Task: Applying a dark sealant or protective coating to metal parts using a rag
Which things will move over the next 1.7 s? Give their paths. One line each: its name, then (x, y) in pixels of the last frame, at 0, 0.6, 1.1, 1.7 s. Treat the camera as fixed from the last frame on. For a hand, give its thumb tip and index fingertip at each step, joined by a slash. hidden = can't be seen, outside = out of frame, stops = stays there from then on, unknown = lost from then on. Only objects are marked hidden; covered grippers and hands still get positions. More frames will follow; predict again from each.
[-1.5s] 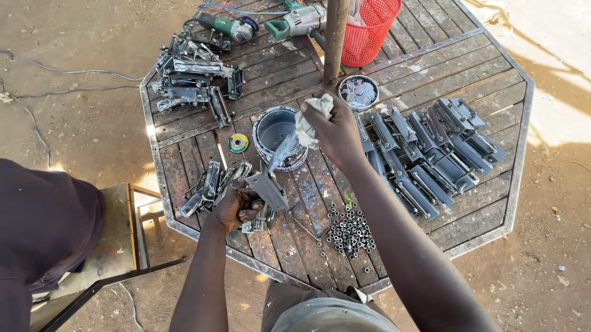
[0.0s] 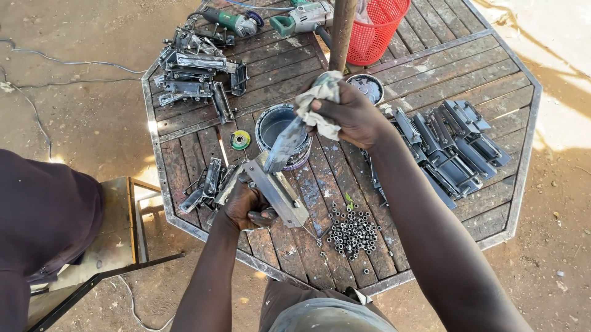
paintbrush with rag-wrapped handle: (307, 118) (316, 97) (308, 103) (311, 100)
right hand: (312, 105)/(303, 95) (326, 82)/(320, 73) (312, 93)/(305, 85) (321, 79)/(319, 70)

